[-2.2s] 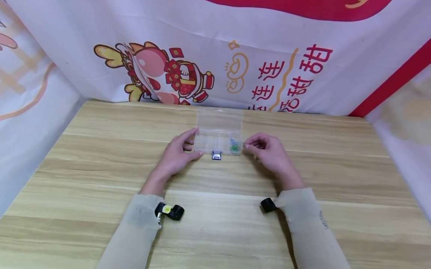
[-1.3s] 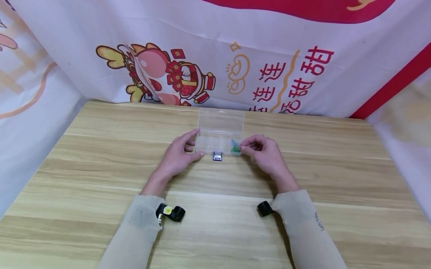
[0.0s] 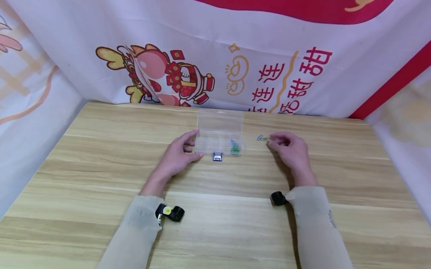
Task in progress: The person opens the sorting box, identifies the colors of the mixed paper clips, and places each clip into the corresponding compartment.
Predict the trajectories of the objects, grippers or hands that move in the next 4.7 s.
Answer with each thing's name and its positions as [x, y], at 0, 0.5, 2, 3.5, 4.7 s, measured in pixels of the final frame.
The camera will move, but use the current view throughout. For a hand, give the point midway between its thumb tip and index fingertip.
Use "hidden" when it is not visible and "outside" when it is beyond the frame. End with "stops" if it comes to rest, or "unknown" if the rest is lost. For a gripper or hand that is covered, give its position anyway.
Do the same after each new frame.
green paper clip: [265, 139] [265, 139] [264, 140] [265, 140] [272, 133]
right hand: [266, 139] [264, 139] [265, 141] [267, 141] [272, 132]

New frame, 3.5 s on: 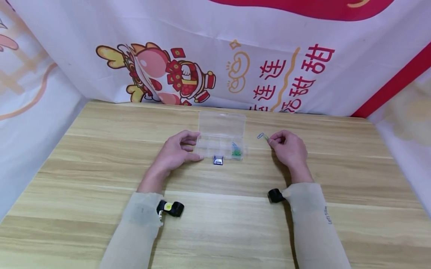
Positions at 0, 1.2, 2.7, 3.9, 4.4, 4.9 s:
green paper clip: [267, 139] [274, 131] [240, 147] hidden hidden hidden
right hand: [268, 139] [273, 130] [240, 146] [259, 134] [261, 138] [261, 138]

